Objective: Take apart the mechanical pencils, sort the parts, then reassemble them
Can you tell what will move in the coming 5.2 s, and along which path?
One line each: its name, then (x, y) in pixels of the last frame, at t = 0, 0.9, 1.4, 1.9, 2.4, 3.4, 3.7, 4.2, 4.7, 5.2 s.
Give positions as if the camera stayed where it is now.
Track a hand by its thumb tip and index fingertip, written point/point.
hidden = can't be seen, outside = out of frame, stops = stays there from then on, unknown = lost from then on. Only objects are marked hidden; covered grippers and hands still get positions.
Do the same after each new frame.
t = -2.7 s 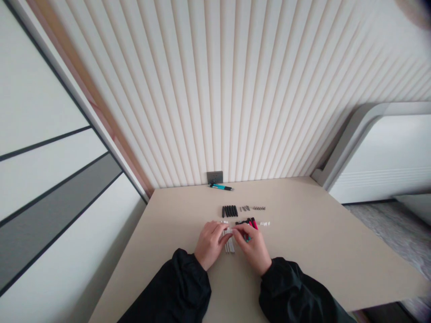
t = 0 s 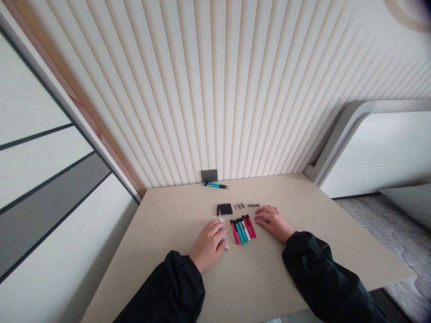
teal pencil with black clip: (215, 185) (215, 185) (215, 185) (215, 185) (215, 185) (215, 185) (215, 185) (213, 187) (213, 185) (207, 233)
left hand: (225, 240)/(232, 232) (232, 248)/(239, 235) (232, 249)/(239, 235) (232, 248)/(239, 236) (233, 248)/(239, 235) (232, 249)/(239, 236) (228, 245)/(235, 235) (219, 225)/(221, 217) (215, 224)/(220, 213) (220, 234)/(226, 227)
right hand: (257, 220)/(255, 220) (252, 236)/(244, 226) (252, 238)/(245, 226) (252, 238)/(245, 226) (244, 253)/(235, 226) (238, 212)/(234, 205) (228, 191)/(224, 190) (224, 193)/(224, 188) (229, 189)/(230, 191) (231, 231)/(228, 234)

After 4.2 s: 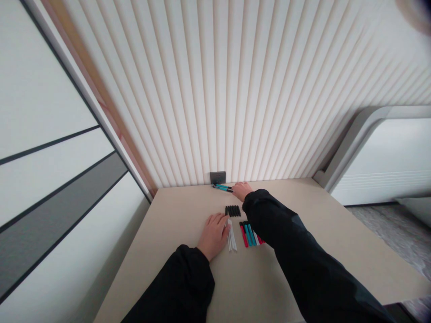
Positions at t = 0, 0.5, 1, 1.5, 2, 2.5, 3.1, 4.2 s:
teal pencil with black clip: (223, 188) (224, 186) (220, 232) (221, 234) (219, 234) (219, 235) (218, 234) (217, 231)
small metal pencil tip: hidden hidden hidden hidden hidden (239, 234) (241, 233) (270, 207)
left hand: (229, 226)/(231, 217) (225, 224)/(230, 214) (231, 234)/(236, 227) (232, 237)/(235, 233) (231, 236)/(234, 232) (232, 237)/(233, 234) (230, 236)/(233, 232) (230, 233)/(232, 231)
right hand: (233, 194)/(233, 189) (238, 191)/(240, 193) (242, 232)/(238, 235) (241, 232)/(240, 242) (240, 232)/(238, 237) (238, 235)/(236, 237) (239, 234)/(237, 233) (273, 208)/(268, 204)

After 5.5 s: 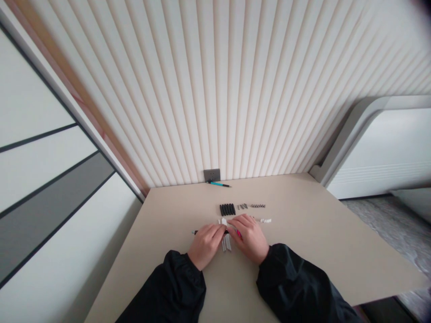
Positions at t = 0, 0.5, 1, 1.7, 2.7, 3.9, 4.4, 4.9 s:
black pencil grip: (226, 231) (226, 230) (229, 232) (232, 231) (232, 231) (232, 226) (239, 218) (244, 231)
thin white refill tube: hidden hidden hidden hidden hidden hidden (226, 221) (227, 230)
small metal spring: hidden hidden hidden hidden hidden hidden (233, 219) (234, 228)
left hand: (224, 234)/(227, 229) (221, 232)/(223, 228) (221, 234)/(225, 229) (222, 235)/(225, 229) (221, 234)/(225, 229) (218, 232)/(226, 223) (214, 230)/(217, 228) (218, 236)/(220, 235)
right hand: (231, 228)/(228, 226) (231, 230)/(232, 236) (233, 228)/(234, 238) (231, 234)/(230, 229) (232, 233)/(233, 233) (236, 229)/(231, 227) (244, 219)/(241, 219) (239, 229)/(234, 226)

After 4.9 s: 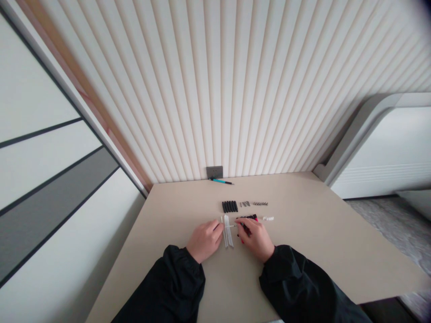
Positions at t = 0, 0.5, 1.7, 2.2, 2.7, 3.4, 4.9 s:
black pencil grip: (245, 228) (245, 226) hidden hidden hidden hidden (219, 204)
thin white refill tube: (228, 226) (228, 224) (222, 219) (222, 219) (222, 220) (223, 219) (209, 209)
small metal spring: (235, 224) (236, 223) (246, 201) (243, 203) (244, 203) hidden hidden
left hand: (219, 232)/(222, 231) (218, 229)/(222, 227) (213, 226)/(217, 224) (212, 226)/(217, 224) (213, 226)/(217, 224) (213, 226)/(217, 224) (203, 217)/(204, 219)
right hand: (240, 226)/(235, 223) (239, 224)/(237, 225) (247, 198)/(251, 203) (243, 208)/(246, 207) (245, 204)/(247, 206) (246, 206)/(244, 209) (219, 208)/(221, 209)

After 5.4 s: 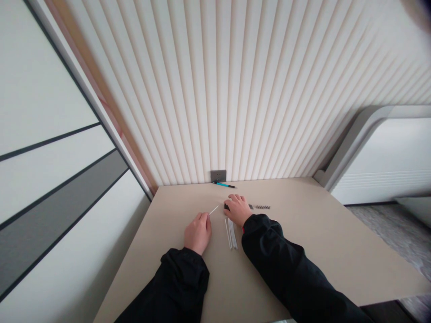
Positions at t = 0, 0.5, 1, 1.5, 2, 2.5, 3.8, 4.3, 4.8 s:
thin white refill tube: (214, 210) (225, 217) (245, 222) (235, 231) (233, 232) stops
left hand: (208, 218)/(210, 219) (218, 223)/(221, 222) (222, 228)/(225, 224) (227, 234)/(229, 229) (229, 236)/(231, 229) (229, 235)/(232, 229) (226, 231)/(231, 226) stops
right hand: (225, 210)/(225, 204) (231, 216)/(228, 215) (249, 226)/(246, 227) (239, 242)/(241, 239) (238, 243)/(235, 238) (236, 244)/(231, 238) (233, 245)/(229, 239) stops

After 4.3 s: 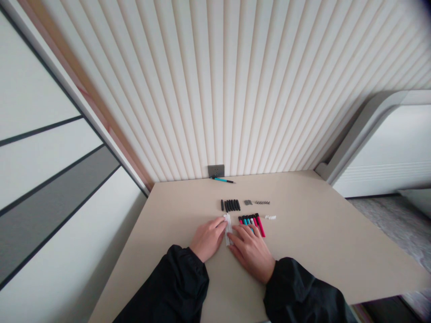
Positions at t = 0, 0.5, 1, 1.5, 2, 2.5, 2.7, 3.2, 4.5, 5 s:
teal pencil with black clip: hidden hidden hidden hidden hidden (223, 227) (232, 223) (236, 224) (241, 224) hidden
left hand: (224, 230)/(230, 224) (223, 231)/(230, 224) (222, 232)/(230, 225) (222, 231)/(230, 225) (223, 231)/(233, 223) (220, 225)/(221, 218) (226, 225)/(228, 220) (231, 232)/(236, 224) (234, 240)/(237, 239) (231, 239)/(235, 238)
right hand: (231, 244)/(228, 235) (231, 244)/(228, 236) (232, 244)/(230, 237) (231, 244)/(228, 236) (231, 243)/(225, 233) (233, 237)/(231, 233) (241, 227)/(239, 222) (241, 223)/(237, 221) (241, 220)/(240, 219) (235, 220)/(234, 222)

